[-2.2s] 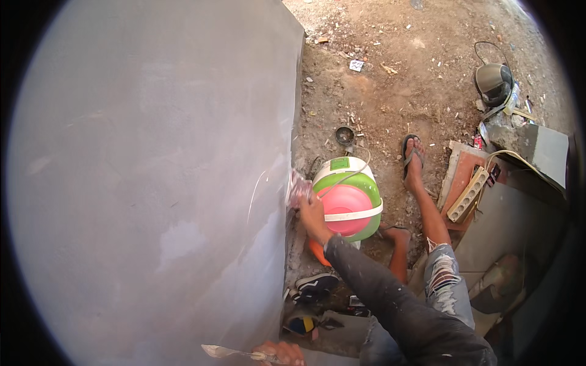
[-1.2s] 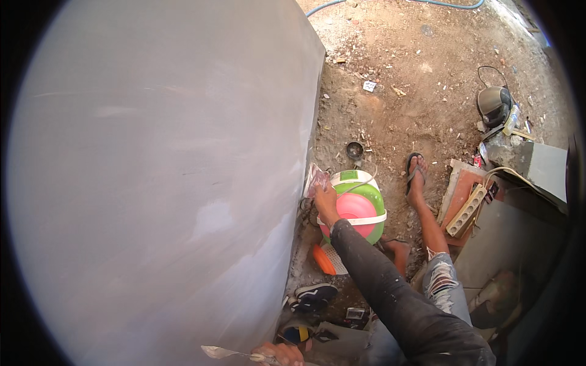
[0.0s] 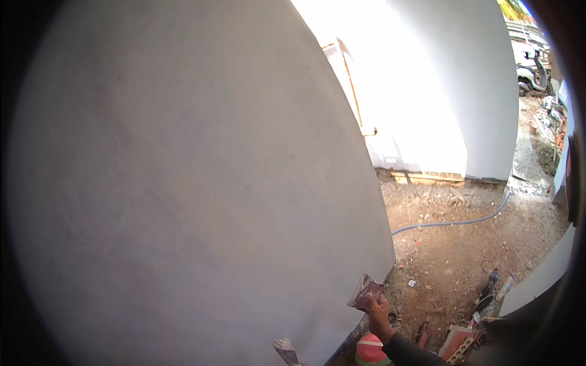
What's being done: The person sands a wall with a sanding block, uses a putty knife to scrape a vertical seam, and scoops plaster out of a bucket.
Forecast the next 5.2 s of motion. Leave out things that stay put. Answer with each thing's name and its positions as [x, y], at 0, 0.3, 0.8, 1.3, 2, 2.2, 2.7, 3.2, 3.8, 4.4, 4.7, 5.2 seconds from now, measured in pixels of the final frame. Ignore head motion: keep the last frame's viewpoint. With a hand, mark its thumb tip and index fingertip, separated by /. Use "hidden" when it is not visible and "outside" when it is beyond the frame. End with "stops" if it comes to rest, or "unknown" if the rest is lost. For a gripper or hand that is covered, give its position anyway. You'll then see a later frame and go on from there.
pink flat plastic scraper: [366, 294] [386, 231] [368, 111] [164, 79] [86, 100] [123, 200] [84, 24] [196, 252] [157, 208] [130, 236] [94, 93] [209, 266]
plaster-covered metal putty knife: [287, 353] [286, 337] [307, 297] [284, 336] [193, 356] [196, 365] outside outside outside outside outside outside
left hand: outside [298, 356]/[309, 351] [322, 313]/[331, 306] [301, 345]/[308, 335] outside/[212, 365] outside outside outside outside outside outside outside
right hand: [370, 294]/[366, 291] [393, 235]/[386, 227] [377, 109]/[368, 111] [181, 69]/[174, 71] [98, 93]/[84, 105] [142, 206]/[123, 208] [88, 22]/[84, 23] [212, 250]/[189, 248] [167, 216]/[149, 202] [148, 232]/[127, 231] [110, 85]/[98, 90] [230, 264]/[204, 260]

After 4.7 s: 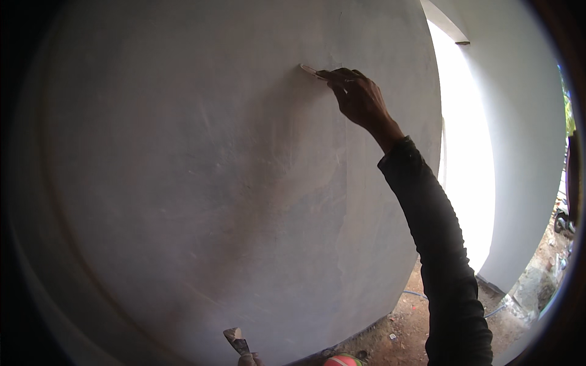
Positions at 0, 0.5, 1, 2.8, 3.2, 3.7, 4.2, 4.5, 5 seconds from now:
pink flat plastic scraper: [314, 72] [322, 257] [314, 275] [348, 311] [330, 296] [190, 125] [256, 258] [277, 222] [213, 237]
plaster-covered metal putty knife: [238, 343] [251, 340] [251, 340] outside outside outside outside outside outside
left hand: [246, 359]/[252, 354] [259, 356]/[266, 350] [256, 357]/[266, 353] outside outside outside/[188, 361] [181, 358]/[188, 349] [179, 356]/[186, 346] outside/[180, 360]
right hand: [338, 83]/[322, 75] [337, 261]/[323, 252] [327, 282]/[316, 272] [357, 317]/[352, 313] [339, 299]/[333, 294] [234, 134]/[198, 113] [277, 262]/[257, 268] [293, 223]/[271, 214] [244, 230]/[213, 234]

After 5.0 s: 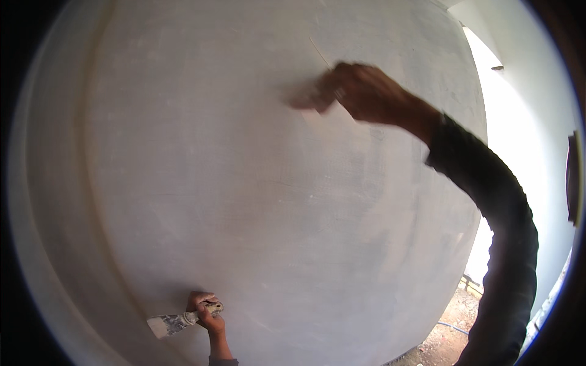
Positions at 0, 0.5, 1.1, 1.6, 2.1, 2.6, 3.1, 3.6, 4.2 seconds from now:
pink flat plastic scraper: [309, 99] [366, 92] [372, 202] [268, 36] [262, 64] [303, 209] [235, 84] [314, 169] [323, 176]
plaster-covered metal putty knife: [179, 321] [184, 319] [189, 319] [193, 313] [195, 316] [189, 319] [186, 323] [190, 328] [186, 325]
left hand: [197, 304]/[209, 298] [201, 300]/[212, 296] [206, 298]/[214, 294] [213, 298]/[219, 290] [219, 303]/[230, 298] [216, 304]/[224, 297] [214, 305]/[222, 298] [219, 309]/[224, 302] [207, 309]/[215, 302]
right hand: [333, 92]/[311, 95] [390, 103]/[371, 96] [383, 205]/[364, 205] [291, 39]/[278, 32] [286, 66]/[258, 67] [324, 212]/[296, 203] [260, 78]/[246, 79] [342, 174]/[322, 167] [337, 180]/[314, 178]

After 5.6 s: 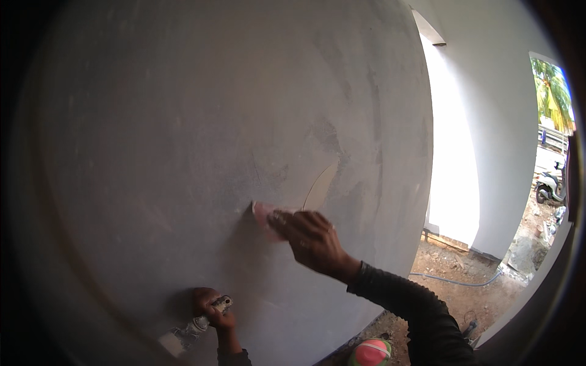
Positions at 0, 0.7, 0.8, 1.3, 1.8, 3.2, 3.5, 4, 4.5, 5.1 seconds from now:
pink flat plastic scraper: [270, 220] [295, 247] [315, 195] [292, 220] [401, 80] [333, 199] [332, 279] [309, 274] [297, 253] [339, 201]
plaster-covered metal putty knife: [190, 331] [192, 332] [188, 335] [190, 339] [197, 330] [184, 344] [187, 335] [190, 331] [189, 338] [186, 339]
left hand: [210, 307]/[213, 295] [207, 308]/[210, 298] [203, 311]/[206, 299] [205, 313]/[207, 300] [209, 309]/[210, 298] [194, 315]/[193, 302] [194, 311]/[195, 297] [201, 308]/[206, 294] [205, 310]/[207, 296] [199, 312]/[202, 297]
right hand: [296, 229]/[280, 215] [315, 237]/[299, 229] [336, 201]/[323, 187] [315, 226]/[297, 215] [395, 85]/[393, 75] [354, 203]/[343, 192] [345, 282]/[336, 272] [324, 275]/[314, 263] [314, 258]/[301, 247] [354, 215]/[349, 200]

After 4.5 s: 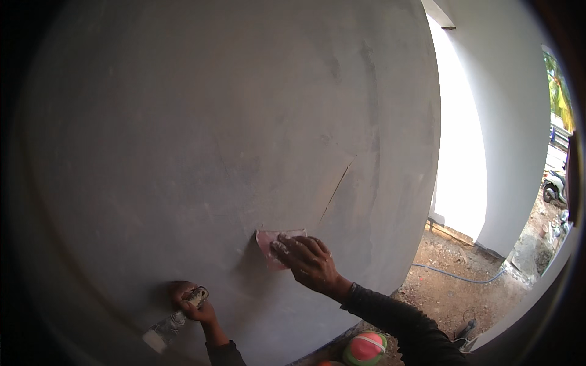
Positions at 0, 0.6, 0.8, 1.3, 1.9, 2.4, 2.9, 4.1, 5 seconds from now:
pink flat plastic scraper: [278, 247] [328, 191] [308, 285] [372, 145] [357, 226] [354, 269] [253, 302] [318, 314] [338, 291]
plaster-covered metal putty knife: [169, 327] [167, 328] [170, 323] [166, 325] [162, 320] [161, 306] [145, 312] [155, 297] [159, 298]
left hand: [184, 301]/[189, 286] [180, 302]/[184, 287] [181, 297]/[186, 284] [175, 300]/[180, 286] [174, 297]/[182, 286] [184, 289]/[191, 278] [154, 302]/[166, 291] [146, 295]/[154, 286] [148, 303]/[157, 287]
right hand: [297, 253]/[282, 241] [345, 207]/[338, 191] [322, 288]/[310, 278] [377, 164]/[376, 148] [347, 246]/[352, 230] [353, 269]/[355, 265] [274, 308]/[270, 296] [309, 316]/[313, 310] [336, 292]/[334, 290]

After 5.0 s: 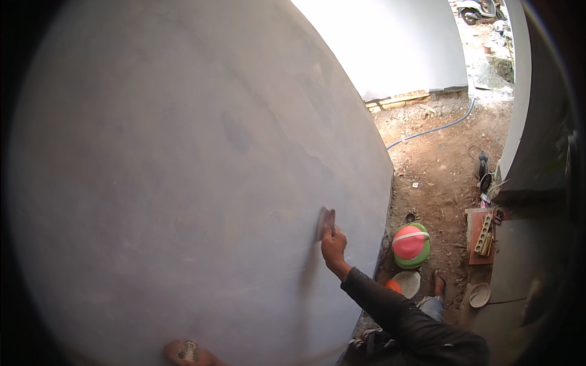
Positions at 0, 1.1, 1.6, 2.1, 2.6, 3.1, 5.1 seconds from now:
pink flat plastic scraper: [328, 224] [349, 242] [379, 238] [385, 221] [353, 198] [207, 240] [296, 269]
plaster-covered metal putty knife: [188, 353] [204, 352] [234, 250] [226, 257] outside hidden [326, 364]
left hand: [184, 364]/[181, 346] [216, 338]/[221, 335] [253, 265]/[258, 266] [247, 262]/[259, 268] [215, 351]/[210, 342] [337, 342]/[340, 344] [333, 365]/outside
right hand: [326, 227]/[324, 226] [354, 250]/[349, 250] [386, 243]/[383, 247] [393, 224]/[390, 228] [361, 195]/[355, 196] [239, 246]/[216, 237] [309, 273]/[299, 263]

